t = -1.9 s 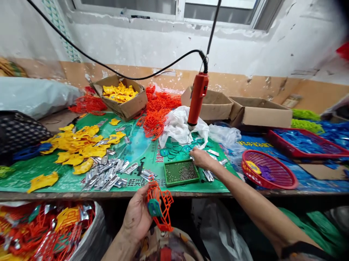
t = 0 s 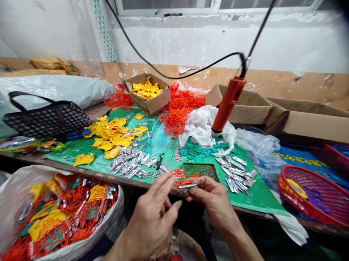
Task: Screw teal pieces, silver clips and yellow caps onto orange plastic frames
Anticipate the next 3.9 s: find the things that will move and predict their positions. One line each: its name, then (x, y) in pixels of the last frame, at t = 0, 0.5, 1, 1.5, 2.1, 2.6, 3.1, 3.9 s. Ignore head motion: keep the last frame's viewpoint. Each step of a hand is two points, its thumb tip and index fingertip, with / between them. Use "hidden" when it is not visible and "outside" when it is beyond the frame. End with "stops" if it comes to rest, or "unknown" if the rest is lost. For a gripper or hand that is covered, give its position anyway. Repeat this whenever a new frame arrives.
orange plastic frame with teal piece: (181, 181) (185, 184) (184, 187) (182, 186) (183, 190) (192, 185) (188, 184) (188, 186)
silver clip: (188, 186) (186, 201) hidden hidden hidden hidden hidden hidden
left hand: (172, 199)/(177, 177) (184, 203)/(192, 197) (180, 205)/(187, 200) (179, 205)/(185, 200) (177, 207)/(185, 204) (181, 202)/(188, 196) (176, 199)/(186, 198) (177, 200)/(185, 201)
right hand: (190, 190)/(192, 187) (195, 202)/(195, 194) (194, 206)/(193, 202) (195, 205)/(194, 200) (196, 208)/(192, 200) (203, 202)/(199, 196) (197, 202)/(193, 194) (197, 204)/(192, 198)

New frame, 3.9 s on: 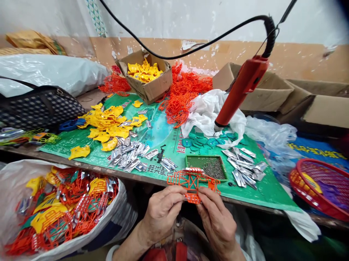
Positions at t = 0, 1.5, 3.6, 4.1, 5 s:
orange plastic frame with teal piece: (192, 183) (179, 233) (165, 211) (165, 196) (168, 182)
silver clip: hidden (183, 220) (165, 202) (164, 188) (167, 175)
red electric screwdriver: (240, 92) (240, 92) (240, 92) (234, 86) (217, 128)
left hand: (180, 198)/(190, 201) (182, 235)/(192, 228) (166, 214)/(173, 203) (166, 191)/(167, 187) (169, 176)/(169, 178)
right hand: (202, 202)/(196, 195) (195, 217)/(192, 216) unknown

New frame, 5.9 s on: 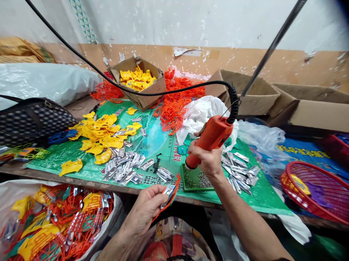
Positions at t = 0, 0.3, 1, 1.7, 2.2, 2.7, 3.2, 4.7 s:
orange plastic frame with teal piece: (170, 197) (171, 198) (172, 195) (174, 194) (175, 187) (177, 188) (178, 191) (175, 198)
silver clip: (168, 192) (171, 191) (173, 190) (175, 192) (177, 189) (178, 192) (179, 195) (175, 191)
red electric screwdriver: (209, 141) (207, 142) (233, 138) (234, 153) (240, 155) (244, 157) (248, 161) (257, 153)
left hand: (172, 195)/(171, 197) (176, 197)/(178, 195) (176, 196)/(179, 192) (179, 198)/(182, 196) (180, 195)/(183, 193) (181, 197)/(185, 195) (182, 201)/(184, 198) (180, 193)/(182, 193)
right hand: (190, 147)/(193, 141) (188, 148)/(193, 147) (201, 146)/(208, 131) (196, 167)/(200, 156) (197, 168)/(203, 157) (195, 169)/(206, 156) (194, 171)/(204, 163) (206, 161)/(217, 142)

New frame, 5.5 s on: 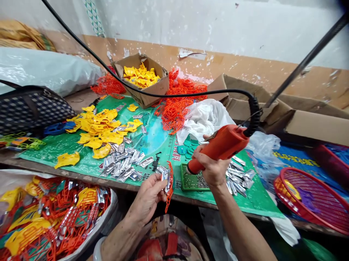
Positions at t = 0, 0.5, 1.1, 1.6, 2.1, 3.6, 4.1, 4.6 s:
orange plastic frame with teal piece: (169, 186) (171, 185) (172, 187) (174, 188) (171, 195) hidden hidden (164, 193)
red electric screwdriver: (219, 148) (218, 147) (214, 148) (241, 137) (236, 144) (217, 155) (240, 139) (221, 128)
left hand: (170, 179)/(167, 181) (172, 179)/(168, 180) (172, 181)/(168, 183) (175, 181)/(175, 183) (178, 184)/(177, 185) unknown
right hand: (194, 153)/(200, 152) (194, 153)/(198, 153) (192, 152)/(197, 151) (206, 147)/(215, 133) (190, 163)/(194, 160) (173, 175)/(179, 162) (207, 145)/(218, 135) (189, 160)/(218, 138)

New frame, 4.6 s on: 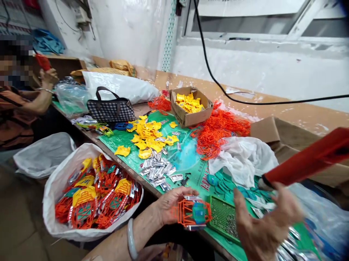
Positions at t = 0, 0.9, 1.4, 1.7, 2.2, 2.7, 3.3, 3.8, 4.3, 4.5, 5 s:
orange plastic frame with teal piece: (194, 213) (156, 191) (153, 183) (169, 172) (195, 182) (199, 188) (196, 189) (198, 220) (193, 225) (192, 226) (192, 236)
yellow plastic cap: hidden hidden (159, 145) (177, 161) (208, 185) (221, 197) (218, 198) (205, 193) (201, 197) (201, 199) (202, 211)
left hand: (191, 189)/(195, 193) (153, 179)/(156, 168) (156, 175)/(158, 161) (170, 180)/(173, 163) (193, 200)/(209, 183) (207, 209)/(224, 193) (206, 212)/(223, 196) (206, 205)/(212, 203) (194, 187)/(199, 202) (202, 201)/(202, 207) (204, 215)/(204, 215)
right hand: (231, 191)/(274, 182) (156, 143)/(159, 141) (161, 140)/(163, 139) (182, 164)/(180, 155) (204, 198)/(208, 177) (218, 217)/(222, 184) (213, 217)/(218, 186) (209, 202)/(203, 179) (203, 204)/(200, 187) (202, 206)/(200, 191) (263, 211)/(269, 198)

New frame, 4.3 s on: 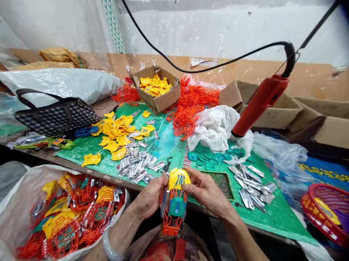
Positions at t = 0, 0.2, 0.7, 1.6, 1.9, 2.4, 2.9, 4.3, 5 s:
orange plastic frame with teal piece: (174, 209) (175, 210) (176, 219) (178, 239) stops
yellow plastic cap: (179, 180) (180, 181) (183, 192) (182, 206) stops
red electric screwdriver: (259, 106) (259, 106) (259, 106) (235, 143) (233, 154) (228, 154) (227, 155) (216, 165) (216, 166)
left hand: (168, 174)/(177, 186) (179, 184)/(182, 188) (185, 195)/(185, 195) (183, 207)/(187, 209) stops
right hand: (182, 186)/(179, 170) (182, 188)/(180, 173) (231, 174)/(235, 160) (209, 156)/(212, 150) (206, 161)/(210, 157) (205, 162)/(208, 161) (202, 163)/(206, 163) (185, 184)/(186, 183) (184, 184)/(186, 183)

